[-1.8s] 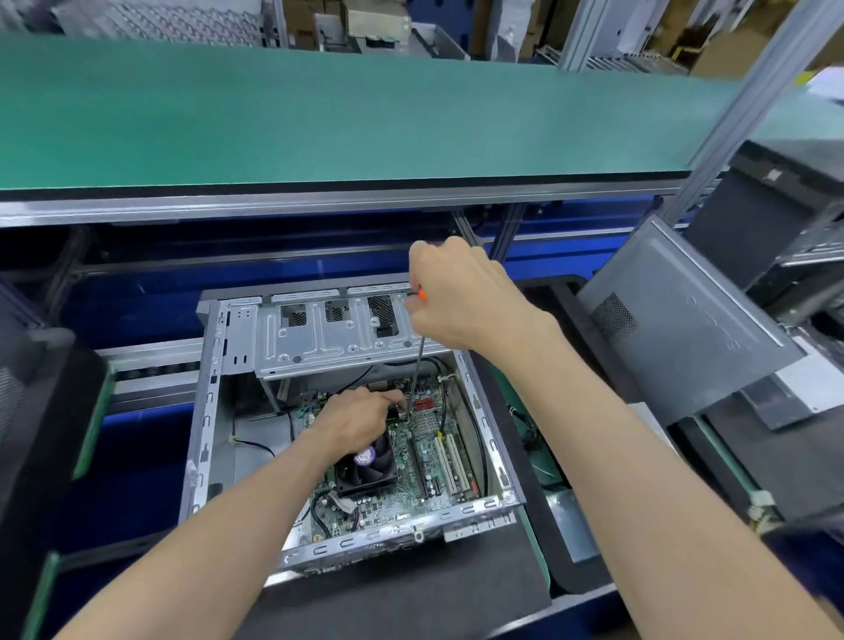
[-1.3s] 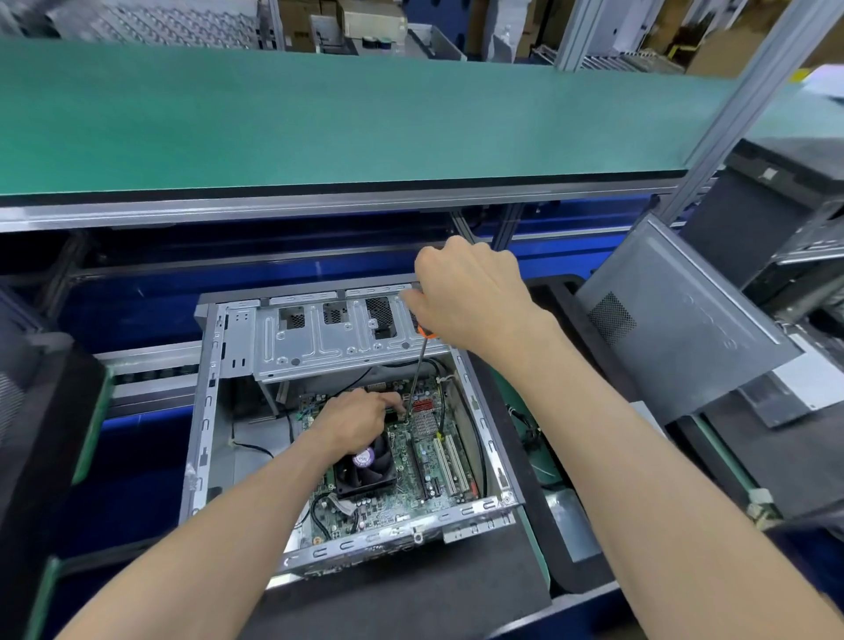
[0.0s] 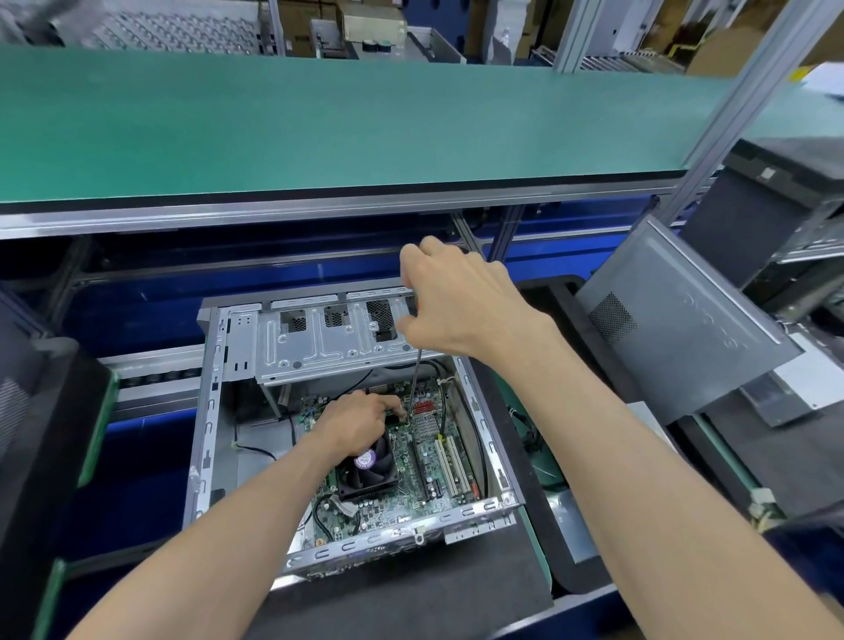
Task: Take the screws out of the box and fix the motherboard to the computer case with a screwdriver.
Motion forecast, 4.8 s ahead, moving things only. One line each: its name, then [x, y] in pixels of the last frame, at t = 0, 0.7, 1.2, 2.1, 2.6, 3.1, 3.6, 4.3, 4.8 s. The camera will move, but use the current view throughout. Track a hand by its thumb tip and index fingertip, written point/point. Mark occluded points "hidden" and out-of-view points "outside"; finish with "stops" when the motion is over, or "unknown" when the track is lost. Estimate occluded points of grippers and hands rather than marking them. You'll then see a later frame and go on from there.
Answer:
long screwdriver with orange and black handle: [422, 338] [426, 338] [430, 336] [421, 333] [426, 335] [430, 334] [432, 333] [433, 330] [450, 315]
left hand: [369, 410]/[401, 416] [369, 409]/[400, 416] [370, 408]/[400, 415] [369, 409]/[400, 416] [368, 411]/[398, 420] [369, 410]/[400, 418] [374, 407]/[399, 418] [374, 407]/[402, 415] [375, 395]/[387, 392]
right hand: [406, 308]/[418, 286] [416, 289]/[439, 294] [405, 297]/[434, 287] [415, 313]/[413, 282] [421, 309]/[417, 281] [409, 283]/[433, 274] [424, 304]/[431, 279] [444, 304]/[430, 280] [460, 285]/[451, 257]

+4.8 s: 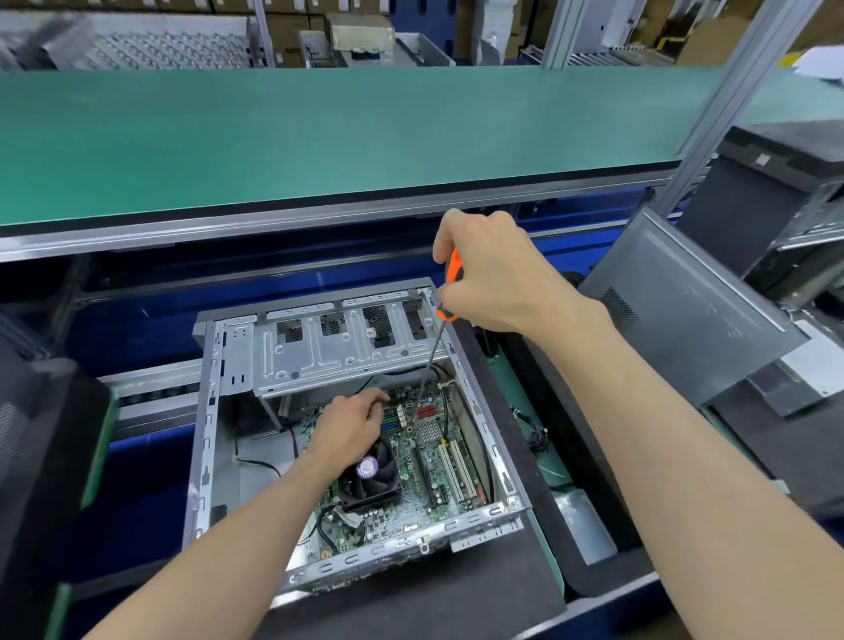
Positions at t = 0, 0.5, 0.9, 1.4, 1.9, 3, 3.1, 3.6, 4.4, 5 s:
long screwdriver with orange and black handle: [444, 318] [420, 304] [417, 281] [366, 301] [319, 345] [444, 438] [447, 439] [436, 435] stops
left hand: [375, 402]/[388, 399] [392, 419]/[383, 416] [302, 419]/[309, 420] [323, 402]/[324, 438] [325, 418]/[319, 428] [334, 404]/[322, 409] [341, 403]/[327, 405] [389, 413]/[354, 403] [378, 422]/[348, 402] [379, 419]/[350, 399]
right hand: [454, 287]/[443, 259] [430, 261]/[418, 230] [393, 228]/[408, 187] [301, 246]/[295, 170] [170, 358]/[155, 282] [381, 492]/[357, 414] [388, 485]/[357, 412] [382, 491]/[352, 413] [389, 488]/[364, 417] [391, 492]/[365, 419]

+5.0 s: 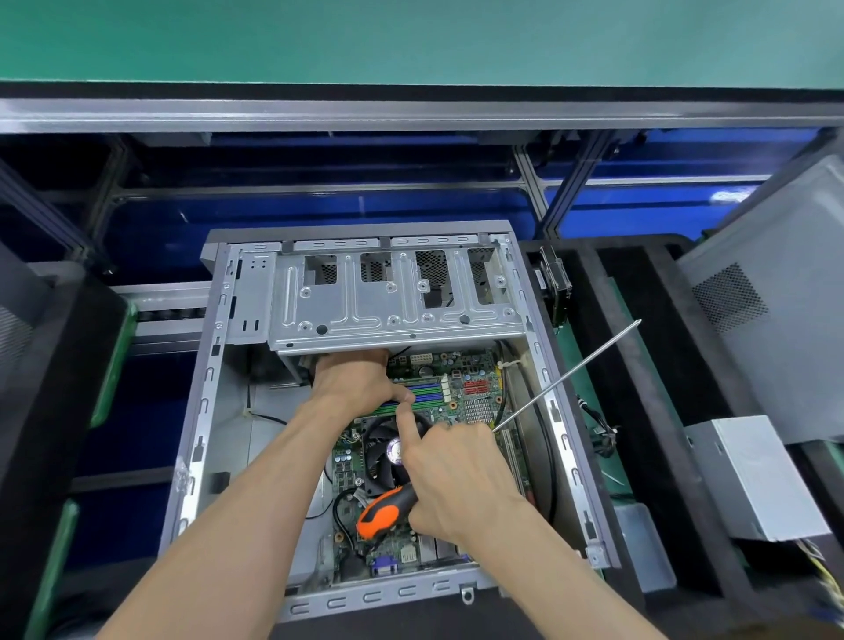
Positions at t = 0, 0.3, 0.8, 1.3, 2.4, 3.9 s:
left hand: [418, 391]/[385, 358] [419, 392]/[386, 363] [417, 394]/[382, 368] [415, 396]/[378, 376] [416, 395]/[381, 370] [416, 397]/[382, 369]

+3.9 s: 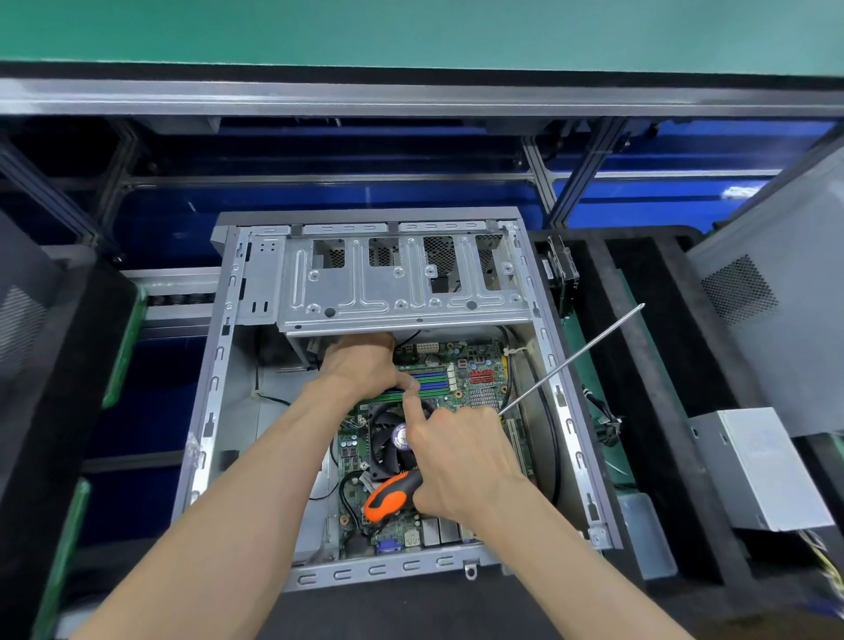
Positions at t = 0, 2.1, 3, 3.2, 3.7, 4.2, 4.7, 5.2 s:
left hand: [422, 383]/[388, 355] [339, 414]/[326, 395] [341, 419]/[317, 410] [339, 423]/[318, 412] [325, 421]/[316, 410] [335, 412]/[317, 405] [327, 415]/[319, 404] [333, 408]/[320, 404]
right hand: [435, 473]/[412, 380] [431, 465]/[408, 380] [433, 462]/[407, 377] [434, 464]/[408, 379] [422, 463]/[407, 382] [421, 466]/[406, 384] [410, 472]/[410, 392] [432, 476]/[424, 429]

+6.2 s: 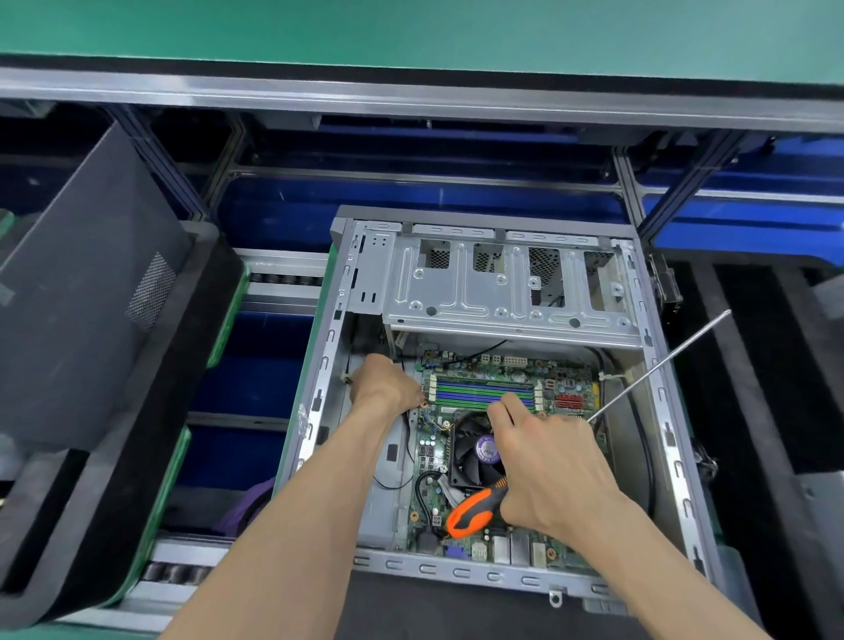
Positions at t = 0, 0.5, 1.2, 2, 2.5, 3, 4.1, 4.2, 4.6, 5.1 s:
long screwdriver with orange and black handle: [587, 421] [586, 426] [626, 360] [675, 229] [682, 276] [716, 288] [713, 321] [708, 320] [697, 319] [720, 298]
small metal screw: hidden hidden hidden hidden [389, 398] [390, 393] [426, 356] [425, 356] [425, 355] [434, 357]
right hand: [518, 495]/[515, 445] [518, 516]/[522, 455] [495, 401]/[503, 395] [721, 99]/[656, 189] [769, 214]/[700, 252] [794, 225]/[737, 270] [810, 271]/[754, 303] [804, 271]/[746, 305] [782, 271]/[732, 302] [788, 237]/[716, 276]

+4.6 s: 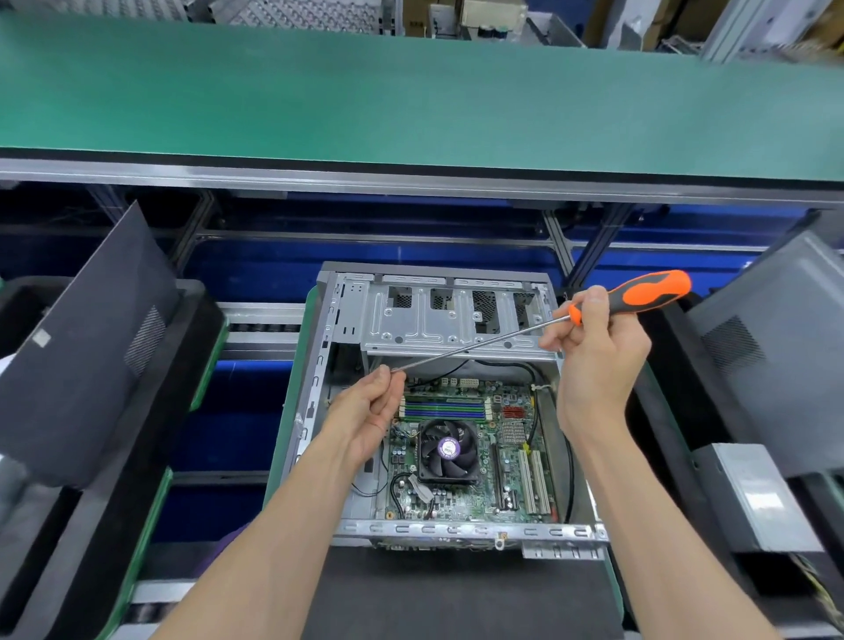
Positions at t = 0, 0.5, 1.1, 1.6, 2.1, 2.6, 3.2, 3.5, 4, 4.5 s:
long screwdriver with orange and black handle: [558, 319] [564, 304] [442, 334] [431, 345] [403, 343] [412, 340] [410, 333] [404, 336] [396, 348] [401, 347]
small metal screw: [392, 371] [399, 372] [397, 421] [396, 422] [397, 422] [399, 421] hidden hidden hidden hidden
left hand: [389, 376]/[390, 370] [394, 371]/[402, 373] [374, 420]/[388, 415] [376, 426]/[394, 415] [381, 420]/[391, 419] [397, 419]/[393, 417] [402, 374]/[395, 397] [406, 374]/[394, 399] [401, 377]/[396, 401] [402, 382]/[402, 400]
right hand: [595, 287]/[573, 307] [589, 267]/[560, 292] [434, 298]/[438, 321] [424, 307]/[430, 325] [381, 318]/[406, 333] [379, 307]/[407, 335] [382, 302]/[396, 316] [380, 315]/[409, 307] [377, 327]/[400, 308] [385, 325]/[405, 312]

